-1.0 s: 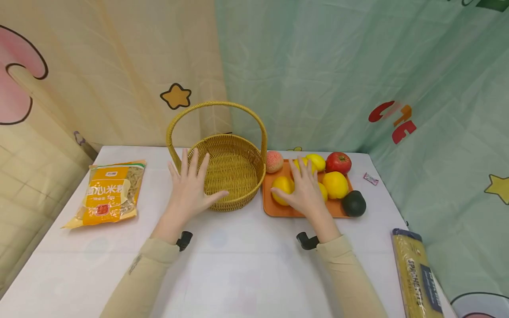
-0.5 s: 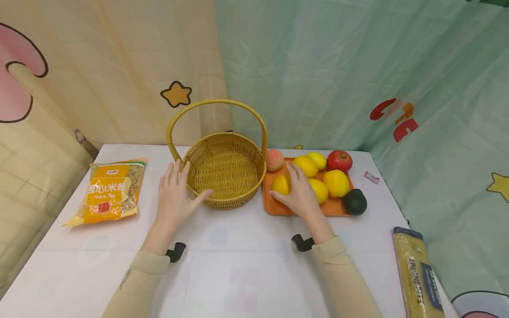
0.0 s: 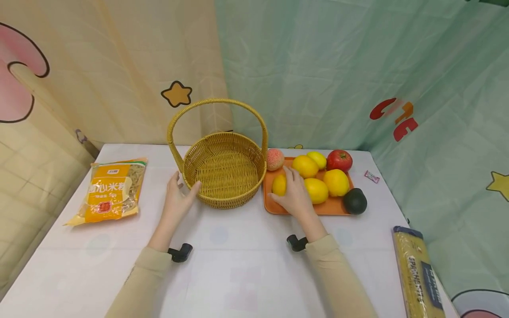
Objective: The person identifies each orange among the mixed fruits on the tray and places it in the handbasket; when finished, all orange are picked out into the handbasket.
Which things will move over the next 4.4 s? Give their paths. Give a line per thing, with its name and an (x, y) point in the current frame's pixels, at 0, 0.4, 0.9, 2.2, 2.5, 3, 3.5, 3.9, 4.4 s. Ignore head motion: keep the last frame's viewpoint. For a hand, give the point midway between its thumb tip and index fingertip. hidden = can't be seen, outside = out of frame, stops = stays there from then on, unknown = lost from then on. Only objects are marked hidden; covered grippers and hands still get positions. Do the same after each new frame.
orange: (282, 187) (281, 187) (282, 181) (212, 173) (206, 174) stops
right hand: (276, 180) (277, 185) (279, 180) (207, 172) (201, 173) (202, 173) (231, 165) (275, 170) (308, 178)

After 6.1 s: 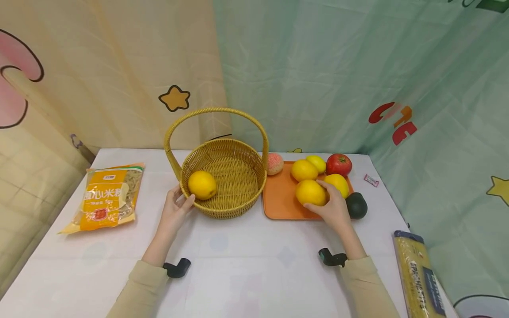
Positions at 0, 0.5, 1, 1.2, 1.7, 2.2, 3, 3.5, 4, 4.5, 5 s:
orange: (310, 193) (291, 184) (249, 177) (236, 183) (220, 195) (212, 194) stops
right hand: (310, 192) (293, 181) (248, 175) (234, 182) (217, 194) (209, 194) (229, 176) (289, 167) (335, 168) (332, 178) (333, 179)

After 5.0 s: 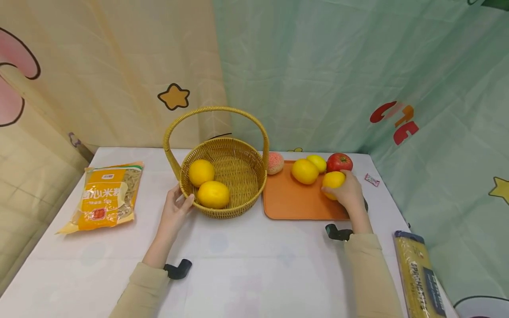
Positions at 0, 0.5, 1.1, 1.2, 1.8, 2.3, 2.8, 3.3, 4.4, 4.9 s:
orange: (334, 185) (307, 178) (246, 171) (240, 169) (229, 169) stops
right hand: (334, 179) (307, 171) (240, 168) (235, 166) (224, 167) (227, 165) (240, 163) (291, 161) (302, 168) (302, 172)

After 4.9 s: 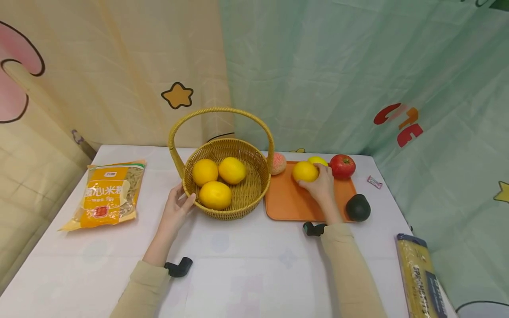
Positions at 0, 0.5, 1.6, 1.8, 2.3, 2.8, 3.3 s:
orange: (305, 173) (303, 175) (264, 178) (254, 179) (245, 184) (244, 187) (245, 190)
right hand: (307, 173) (304, 174) (265, 177) (254, 179) (243, 185) stops

